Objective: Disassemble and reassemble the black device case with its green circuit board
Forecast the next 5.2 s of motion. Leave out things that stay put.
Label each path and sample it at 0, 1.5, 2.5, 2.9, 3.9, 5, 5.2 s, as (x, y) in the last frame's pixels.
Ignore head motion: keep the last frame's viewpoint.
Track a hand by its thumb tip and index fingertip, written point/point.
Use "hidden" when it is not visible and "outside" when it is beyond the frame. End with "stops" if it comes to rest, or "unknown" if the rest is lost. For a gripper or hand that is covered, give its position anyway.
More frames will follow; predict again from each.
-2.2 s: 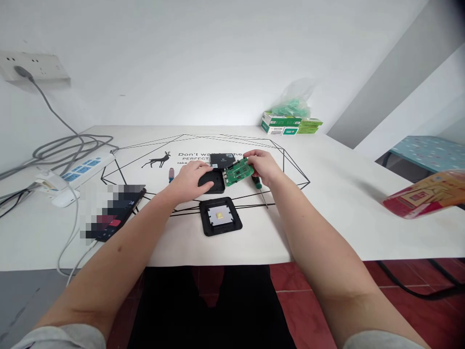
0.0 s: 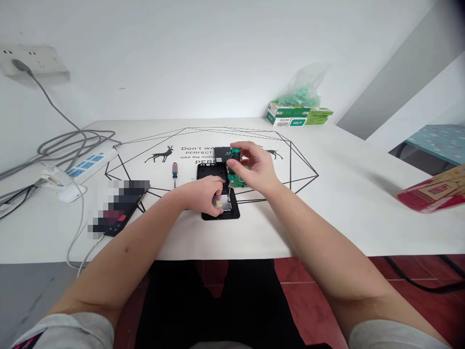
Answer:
right hand: (225, 160)/(228, 149) (237, 163)/(237, 160) (232, 169)/(241, 156) (234, 156)/(223, 156) (236, 156)/(227, 154) (230, 163)/(226, 152) (227, 167)/(231, 149)

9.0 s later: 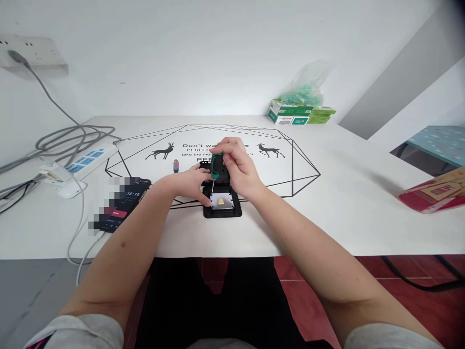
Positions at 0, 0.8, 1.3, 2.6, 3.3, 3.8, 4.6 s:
right hand: (225, 153)/(210, 154) (226, 156)/(210, 150) (213, 166)/(221, 152) (223, 158)/(212, 141) (215, 162)/(225, 151) (229, 154)/(216, 150) (229, 161)/(217, 147)

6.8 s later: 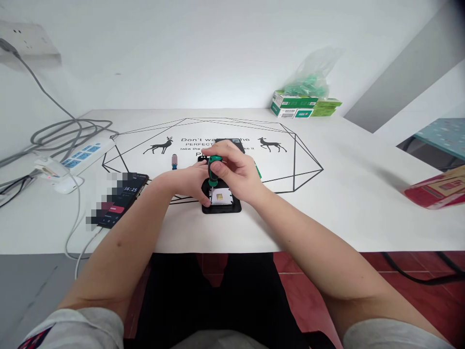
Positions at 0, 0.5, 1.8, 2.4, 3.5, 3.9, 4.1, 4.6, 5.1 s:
green and black screwdriver: (213, 179) (213, 178) (215, 177) (217, 175) (216, 173) (217, 174) (215, 172) (218, 172) (248, 149)
left hand: (210, 205)/(218, 180) (210, 205)/(214, 185) (210, 204)/(218, 179) (210, 207)/(220, 180) (209, 205)/(215, 183) (210, 206)/(216, 181) (210, 205)/(217, 180) (207, 205)/(214, 199) (195, 178)/(196, 177)
right hand: (213, 165)/(199, 154) (219, 161)/(210, 159) (219, 160)/(216, 155) (227, 146)/(215, 152) (220, 151)/(215, 146) (214, 158)/(217, 148) (225, 146)/(214, 144) (215, 159)/(214, 146) (252, 130)/(256, 119)

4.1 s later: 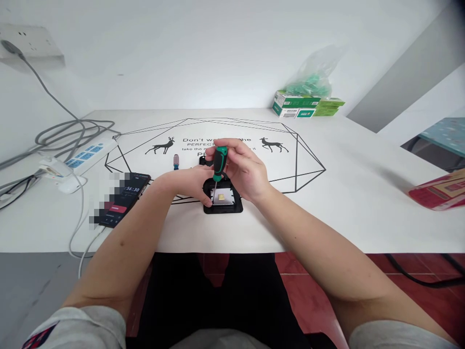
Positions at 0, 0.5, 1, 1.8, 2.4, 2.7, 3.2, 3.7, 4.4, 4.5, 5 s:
green circuit board: hidden hidden (246, 170) (246, 170) (246, 170) (246, 170) (246, 170) (240, 169) (218, 159) (211, 164) (210, 165)
green and black screwdriver: (218, 173) (221, 173) (251, 149) (261, 156) (269, 161) stops
silver metal plate with yellow pad: (223, 197) (223, 197) (223, 197) (223, 197) (218, 196) (233, 187) (250, 193) stops
left hand: (212, 205)/(219, 180) (209, 205)/(215, 199) (197, 178)/(198, 177) (195, 170)/(198, 166) (208, 185)/(206, 182) (207, 184)/(207, 182) (208, 181)/(206, 183) (208, 176)/(206, 175) (206, 173)/(199, 171) (206, 174)/(198, 175) (209, 179)/(197, 178)
right hand: (227, 147)/(216, 144) (218, 159)/(216, 146) (254, 130)/(258, 119) (243, 163)/(242, 157) (223, 205)/(211, 194) (239, 197)/(234, 190) (247, 190)/(248, 185) (252, 180)/(252, 181) (226, 166)/(229, 167) (221, 170)/(223, 171) (215, 173)/(214, 176)

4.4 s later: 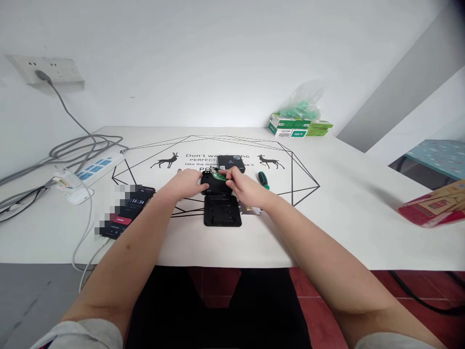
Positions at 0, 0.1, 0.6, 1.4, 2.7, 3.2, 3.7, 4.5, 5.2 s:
green and black screwdriver: (264, 183) (264, 183) (264, 183) (264, 183) (264, 183) (264, 183) (264, 183) (260, 183) (216, 179)
silver metal plate with yellow pad: (248, 209) (248, 209) (248, 209) (248, 209) (248, 204) (227, 201) (219, 211) stops
left hand: (208, 187)/(201, 186) (208, 189)/(200, 189) (210, 193)/(199, 192) (209, 191)/(197, 192) (207, 189)/(205, 185) (205, 213)/(209, 203) unknown
right hand: (226, 181)/(230, 182) (222, 185)/(224, 187) (216, 187)/(215, 191) (221, 192)/(226, 185) (250, 215)/(251, 201) (230, 212)/(230, 201) (221, 223)/(225, 212) (253, 177)/(258, 177) (216, 181)/(218, 174)

